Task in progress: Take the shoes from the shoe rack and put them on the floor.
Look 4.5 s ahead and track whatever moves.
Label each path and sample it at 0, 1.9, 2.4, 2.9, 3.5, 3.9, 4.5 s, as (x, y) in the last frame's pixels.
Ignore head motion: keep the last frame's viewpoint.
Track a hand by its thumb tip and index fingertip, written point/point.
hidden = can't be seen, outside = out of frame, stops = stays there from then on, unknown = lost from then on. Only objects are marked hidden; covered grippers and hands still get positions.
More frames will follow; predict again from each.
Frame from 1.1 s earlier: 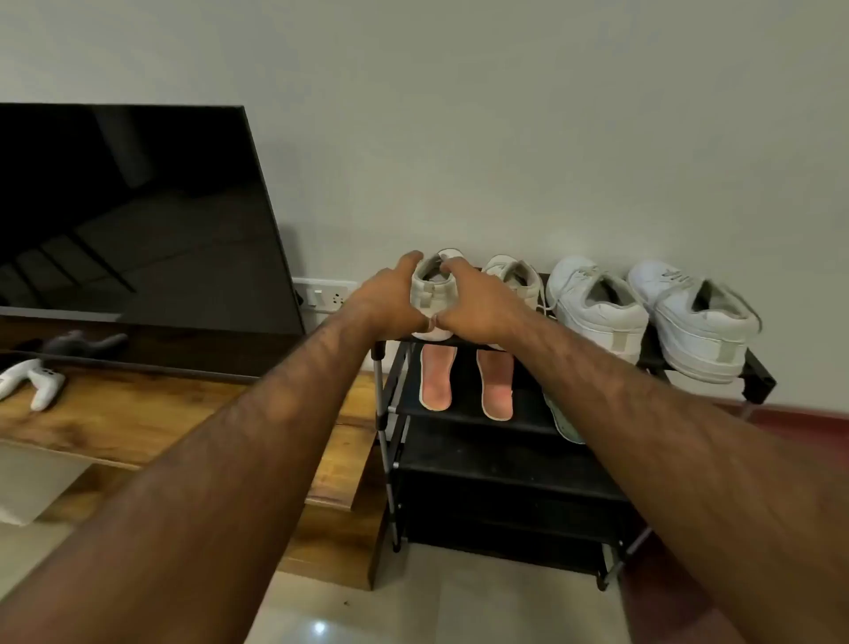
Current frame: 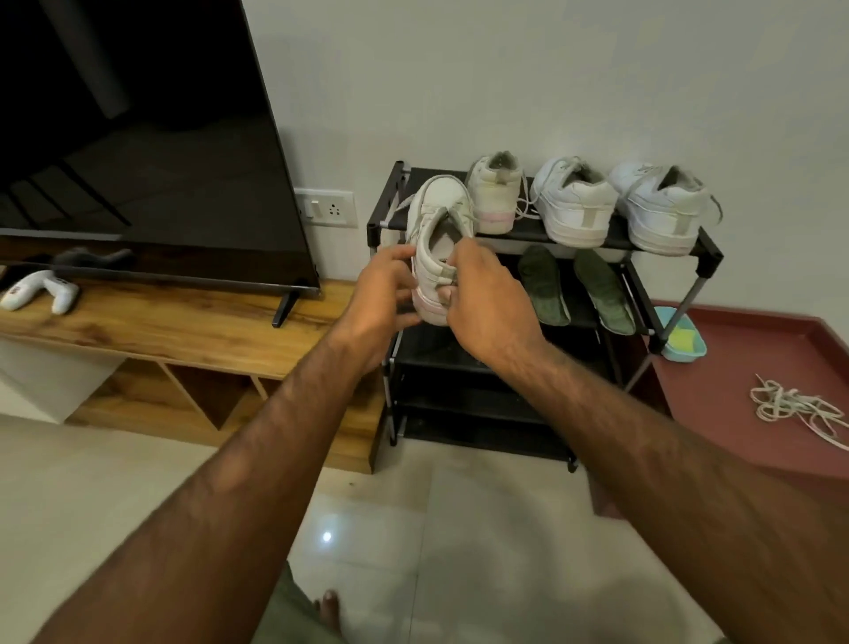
small off-white sneaker: (438, 242) (418, 497) (425, 515) stops
small off-white sneaker: (495, 191) (495, 191) (495, 191) (495, 191) (490, 198) (492, 192) (500, 291)
left hand: (420, 283)/(432, 252) (433, 518)/(421, 507) unknown
right hand: (442, 291)/(451, 264) (420, 562)/(417, 545) (448, 547)/(440, 528) (469, 417)/(456, 387) (514, 189)/(508, 155) (493, 207)/(501, 183) (508, 351)/(519, 321)

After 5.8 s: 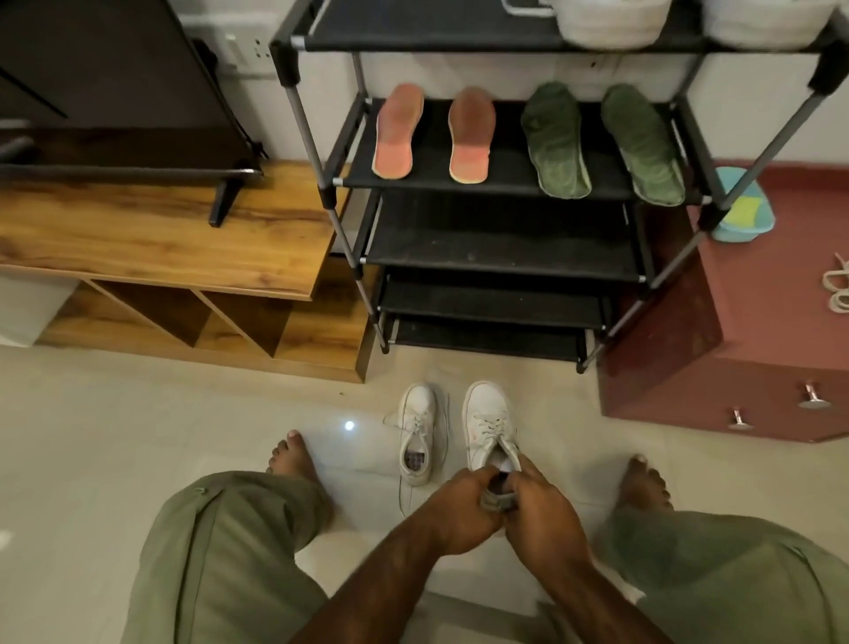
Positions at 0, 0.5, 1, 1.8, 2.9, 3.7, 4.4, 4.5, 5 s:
small off-white sneaker: (490, 441) (469, 413) (464, 420) (473, 413) stops
large white sneaker: (610, 23) (610, 23) (610, 23) (610, 23) outside (533, 453) (538, 461) (536, 447) (519, 422)
left hand: (509, 517)/(514, 489) (468, 464)/(481, 448) (314, 425)/(293, 431) (547, 311)/(557, 281) (595, 39)/outside (552, 612)/(544, 544) (549, 560)/(542, 506) (542, 534)/(534, 482) (525, 477)/(514, 448)
right hand: (506, 512)/(493, 497) (475, 455)/(462, 445) (469, 453)/(458, 442) (554, 305)/(536, 272) (613, 43)/outside (562, 607)/(581, 591) (545, 546)/(551, 528) (546, 526)/(550, 508) (525, 470)/(525, 458)

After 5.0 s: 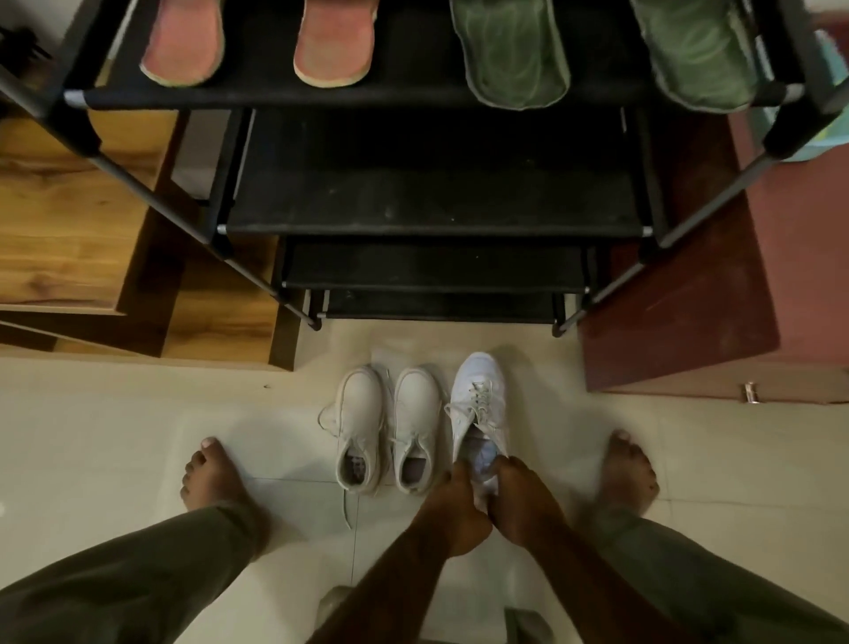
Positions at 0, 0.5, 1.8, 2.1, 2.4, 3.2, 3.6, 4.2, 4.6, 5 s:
large white sneaker: outside outside outside outside outside hidden outside (588, 441) (557, 427) (527, 422)
left hand: (482, 514)/(469, 467) (245, 442)/(234, 442) unknown

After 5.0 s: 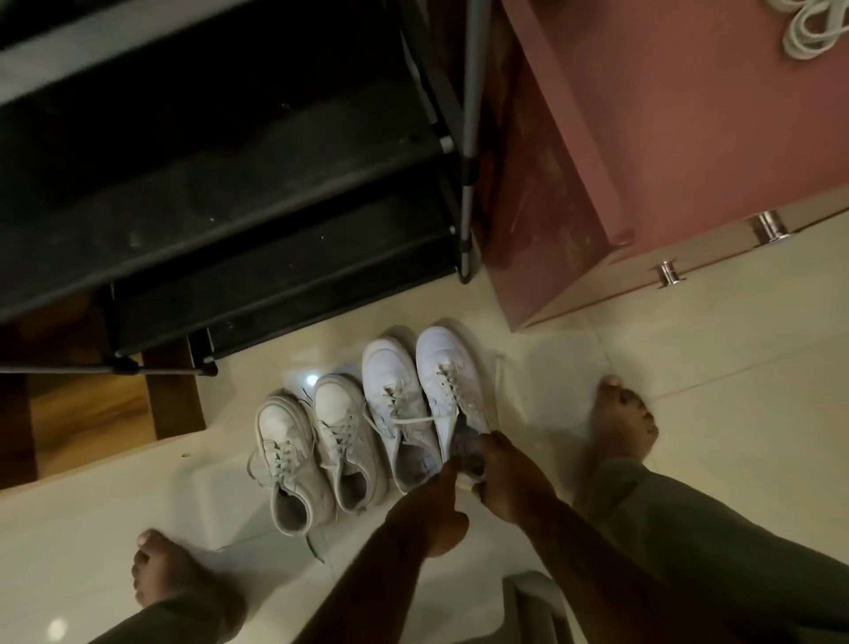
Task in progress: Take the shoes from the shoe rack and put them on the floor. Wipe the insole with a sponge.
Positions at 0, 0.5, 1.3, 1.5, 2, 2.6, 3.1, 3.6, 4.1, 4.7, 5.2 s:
large white sneaker: (452, 392) (425, 380) stops
pink insole: outside outside outside outside outside outside outside outside (314, 440) (603, 134) (606, 112)
left hand: (460, 516)/(454, 447) (450, 534)/(435, 432) unknown
right hand: (478, 486)/(472, 445) (435, 487)/(410, 456) unknown

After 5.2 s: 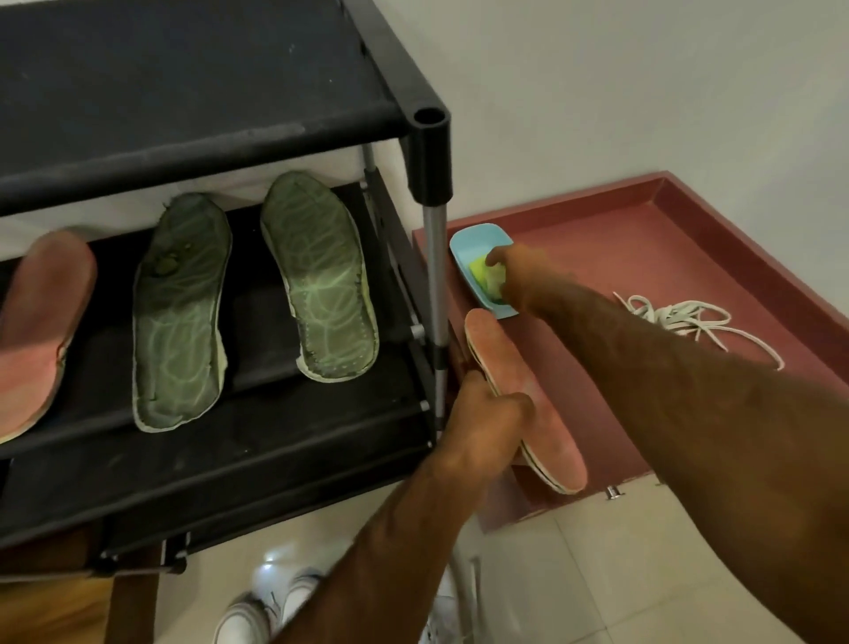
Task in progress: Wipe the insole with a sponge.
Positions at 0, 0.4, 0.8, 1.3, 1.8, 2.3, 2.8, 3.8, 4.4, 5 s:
pink insole: (525, 398) (518, 399) (527, 462) hidden hidden hidden hidden hidden hidden hidden
yellow-green sponge: (492, 277) (490, 275) (541, 301) outside hidden hidden hidden hidden hidden outside
left hand: (528, 409)/(515, 371) (519, 412)/(519, 376) (532, 487)/(522, 421) outside unknown
right hand: (501, 288)/(490, 261) (504, 277)/(495, 254) (542, 296)/(547, 298) outside unknown

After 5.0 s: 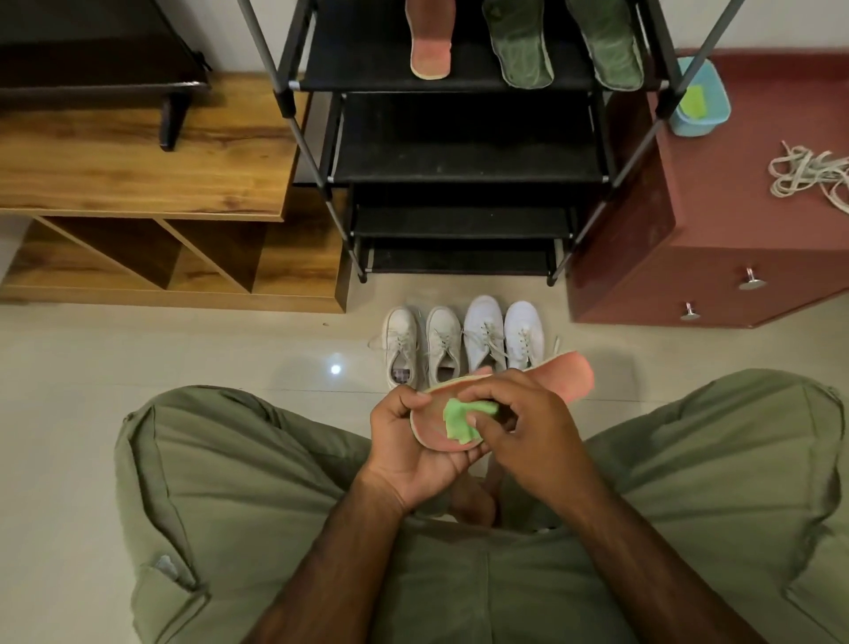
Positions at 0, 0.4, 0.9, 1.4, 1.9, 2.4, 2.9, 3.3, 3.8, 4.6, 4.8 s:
pink insole: (494, 401) (479, 398) (478, 399) (466, 403) (442, 418) (446, 418) (517, 369) (445, 418) (438, 419) (515, 367) (512, 371)
yellow-green sponge: (466, 418) (468, 406) (457, 407) (468, 387) (453, 400) (446, 394) (430, 407) (448, 389) (444, 394) (441, 416) (427, 435)
left hand: (440, 392)/(491, 377) (433, 394)/(477, 375) (434, 385)/(471, 375) (431, 376)/(473, 375) (429, 376)/(470, 368) (425, 378)/(473, 378) (424, 377)/(471, 374) (423, 377)/(475, 380) (423, 373)/(468, 376) (422, 376)/(457, 377) (422, 377)/(459, 376)
right hand: (470, 419)/(461, 396) (470, 405)/(461, 384) (454, 404)/(445, 385) (478, 390)/(448, 379) (439, 404)/(423, 392) (433, 398)/(431, 376) (418, 412)/(415, 399) (434, 390)/(442, 377) (432, 396)/(435, 386) (426, 421)/(431, 409) (414, 439)/(418, 428)

